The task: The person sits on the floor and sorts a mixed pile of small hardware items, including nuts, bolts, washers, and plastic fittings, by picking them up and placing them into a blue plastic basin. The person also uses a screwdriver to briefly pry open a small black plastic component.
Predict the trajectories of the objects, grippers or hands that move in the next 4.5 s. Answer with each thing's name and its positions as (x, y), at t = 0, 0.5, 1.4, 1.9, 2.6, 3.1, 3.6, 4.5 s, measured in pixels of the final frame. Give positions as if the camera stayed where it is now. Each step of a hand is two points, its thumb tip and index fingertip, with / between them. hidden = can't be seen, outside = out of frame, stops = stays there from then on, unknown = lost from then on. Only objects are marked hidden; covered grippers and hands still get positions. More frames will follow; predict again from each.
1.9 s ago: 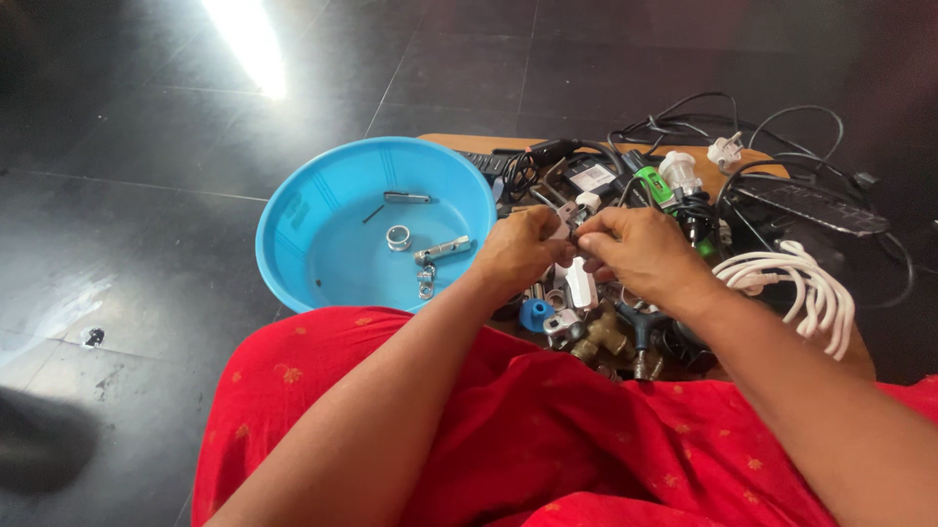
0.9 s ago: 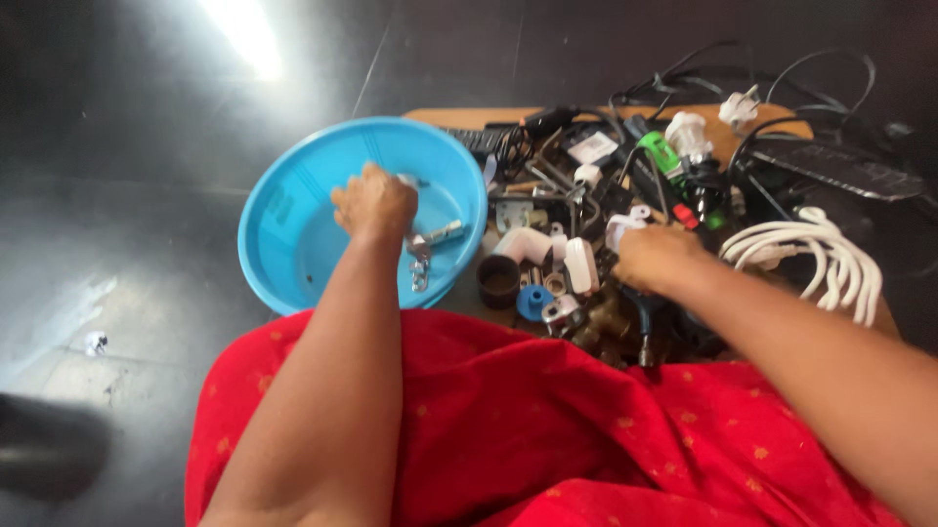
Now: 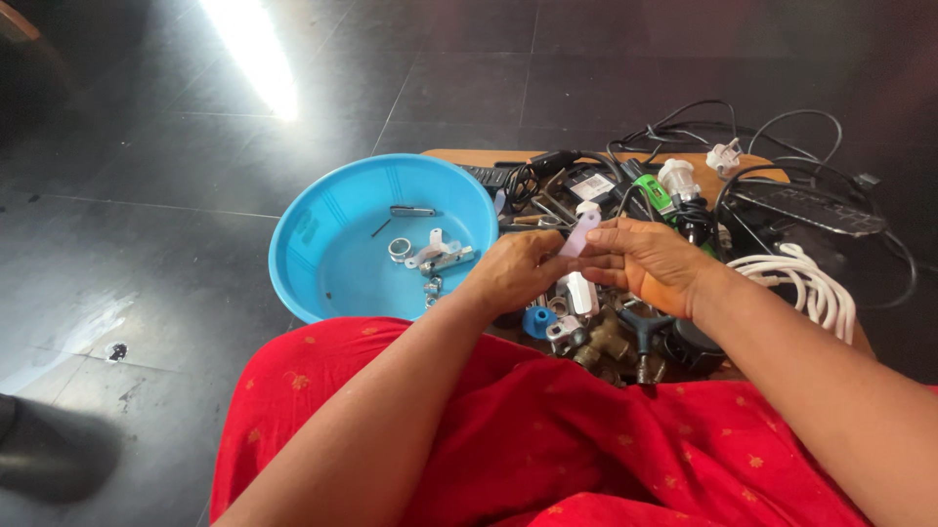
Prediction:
translucent plastic pipe clamp: (579, 236) (554, 230) (397, 225) stops
short copper-coloured cylinder: hidden hidden hidden (571, 248) hidden hidden (428, 238) (428, 238)
left hand: (573, 264)/(553, 258) (535, 234)/(533, 232) (491, 231)/(483, 212) (568, 246)/(567, 233) (424, 255)/(426, 248) (484, 230)/(479, 221) (498, 230)/(492, 221) (553, 237)/(550, 214)
right hand: (590, 234)/(582, 233) (591, 242)/(588, 241) (602, 257)/(606, 249) (575, 221)/(570, 222) (600, 293)/(588, 279) (610, 294)/(595, 277) (612, 288)/(603, 285) (593, 245)/(594, 251)

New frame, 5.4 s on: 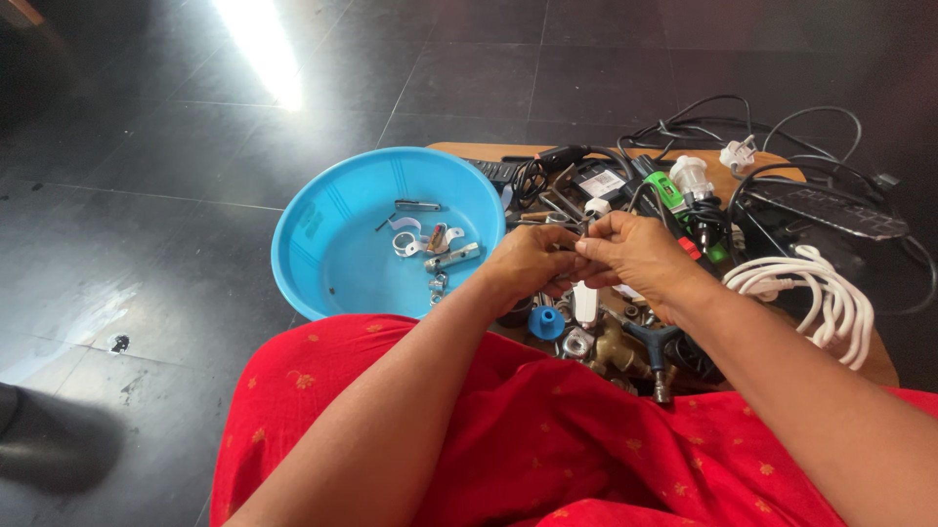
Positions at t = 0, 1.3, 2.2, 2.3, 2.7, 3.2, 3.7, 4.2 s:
small metal screw fitting: (576, 249) (584, 239) (559, 231) (559, 231) (554, 246) (554, 245) (549, 252) (560, 248)
left hand: (582, 259)/(583, 248) (574, 250)/(580, 238) (561, 222)/(561, 230) (560, 222)/(562, 229) (562, 224)/(563, 229) (566, 226)/(568, 231) (555, 231)/(562, 230) (561, 236)/(563, 232)
right hand: (582, 243)/(583, 244) (596, 228)/(591, 234) (614, 281)/(607, 272) (610, 286)/(602, 283) (614, 302)/(611, 295) (616, 292)/(613, 292) (630, 280)/(632, 275) (649, 224)/(631, 221)

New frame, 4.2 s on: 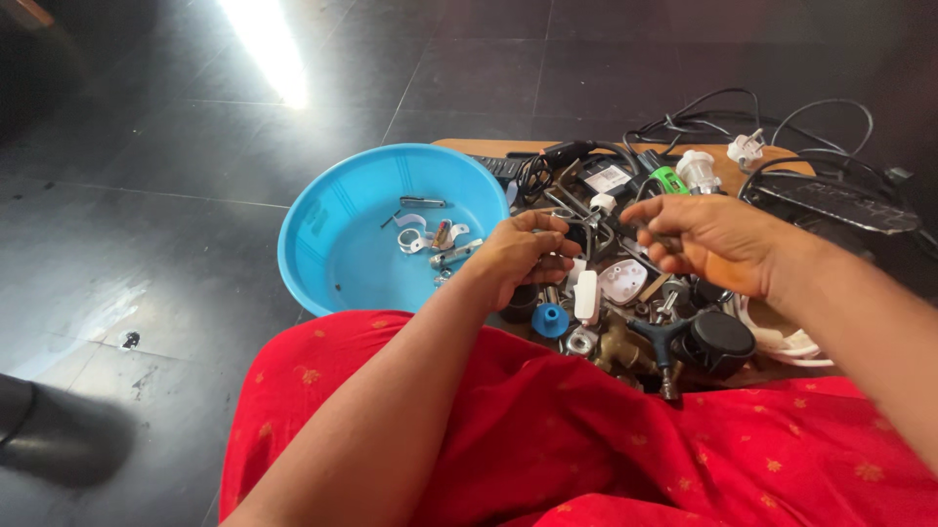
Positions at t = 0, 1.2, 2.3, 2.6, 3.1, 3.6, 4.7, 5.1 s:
small metal screw fitting: (558, 246) (408, 268) stops
white oval plastic plate: (623, 280) hidden hidden hidden hidden (611, 268) (470, 208) (370, 242)
left hand: (560, 234)/(562, 230) (573, 262)/(581, 253) (558, 237)/(552, 239) (464, 227)/(448, 209) (492, 244)/(482, 227) (508, 233)/(508, 215) (461, 189)/(452, 186) (489, 211)/(483, 190)
right hand: (648, 220)/(629, 218) (589, 256)/(586, 281) (592, 243)/(592, 268) (615, 293)/(605, 283) (623, 288)/(611, 287) (612, 279)/(621, 276) (610, 263)/(608, 255) (619, 292)/(601, 278)

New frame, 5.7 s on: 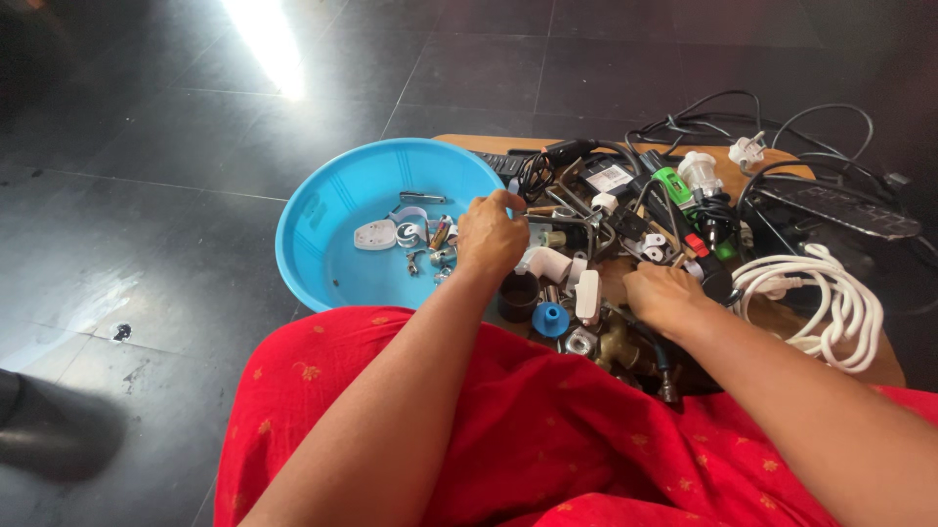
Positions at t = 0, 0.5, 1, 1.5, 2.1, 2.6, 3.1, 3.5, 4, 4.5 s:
small dark round nut: hidden (594, 257) (588, 241) (378, 301) stops
left hand: (520, 219)/(518, 204) (561, 231)/(556, 211) (580, 245)/(577, 234) (480, 235)/(480, 217) (581, 246)/(581, 233) (547, 217)/(541, 209) (511, 244)/(502, 210) (518, 242)/(508, 212) stops
right hand: (639, 291)/(636, 292) (595, 264)/(597, 260) (598, 242)/(591, 250) (634, 299)/(624, 292) (597, 238)/(592, 239) (601, 244)/(594, 242) (622, 310)/(623, 297) (633, 306)/(636, 298) (632, 308)/(639, 299) (640, 296)/(643, 289)

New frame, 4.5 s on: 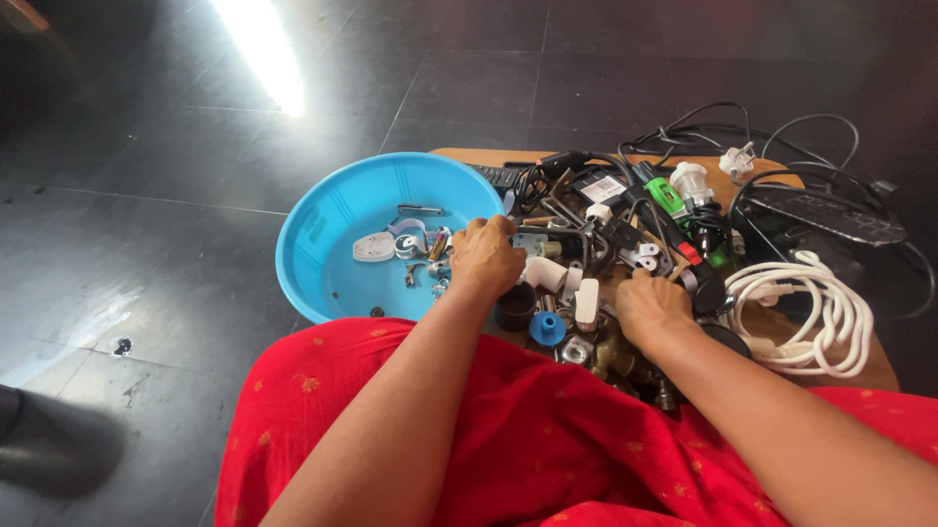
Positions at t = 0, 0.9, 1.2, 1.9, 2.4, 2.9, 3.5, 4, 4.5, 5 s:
long wooden stick: hidden hidden (575, 245) (407, 221) stops
steel open-ended wrench: hidden hidden hidden hidden hidden (635, 265) (682, 330) (649, 315) stops
bent metal hook rod: hidden hidden hidden hidden hidden hidden hidden hidden (699, 169) (506, 158)
left hand: (518, 253)/(510, 227) (522, 249)/(516, 225) (567, 253)/(574, 225) (482, 222)/(464, 203) (521, 238)/(507, 220) (516, 234)/(512, 221) (485, 200)/(485, 184) (547, 211)/(544, 198) (549, 226)/(545, 217) (492, 175)/(508, 179)
right hand: (636, 305)/(638, 298) (626, 267)/(631, 254) (593, 242)/(586, 238) (614, 302)/(614, 286) (617, 299)/(618, 288) (627, 275)/(630, 254) (621, 278)/(618, 275) (640, 288)/(611, 271) (682, 170)/(687, 165) (563, 168)/(549, 176)

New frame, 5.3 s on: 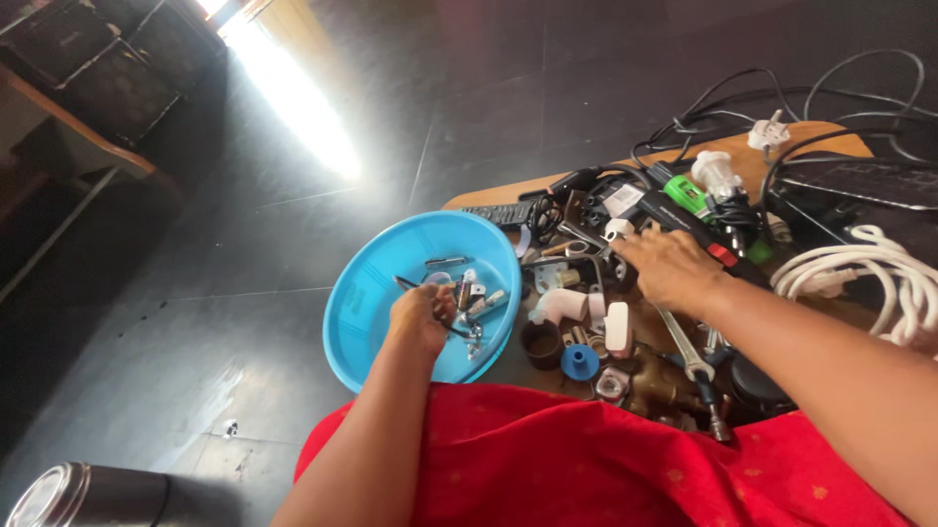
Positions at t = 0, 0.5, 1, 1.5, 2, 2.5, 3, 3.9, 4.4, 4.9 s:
bent metal hook rod: (435, 310) (476, 342) (476, 342) (476, 342) (476, 342) (476, 342) (476, 342) hidden hidden hidden
short wooden dowel: hidden hidden hidden (634, 266) (547, 249) (376, 321) stops
short wooden dowel: hidden hidden hidden hidden hidden (643, 245) (625, 232) (500, 278) (430, 303) (430, 303)
left hand: (435, 278)/(440, 277) (486, 288)/(477, 267) (514, 287)/(512, 266) (509, 285)/(510, 269) (551, 259)/(542, 240) (478, 273)/(448, 233) (510, 268)/(490, 236) (503, 281)/(490, 241) (523, 283)/(505, 245) (525, 289)/(512, 251)
right hand: (643, 261)/(614, 235) (650, 266)/(647, 259) (637, 233)/(639, 228) (644, 268)/(644, 262) (575, 234)/(575, 234) (641, 241)/(636, 232) (614, 208)/(619, 203) (660, 251)/(642, 240) (660, 234)/(658, 222) (670, 282)/(676, 270)

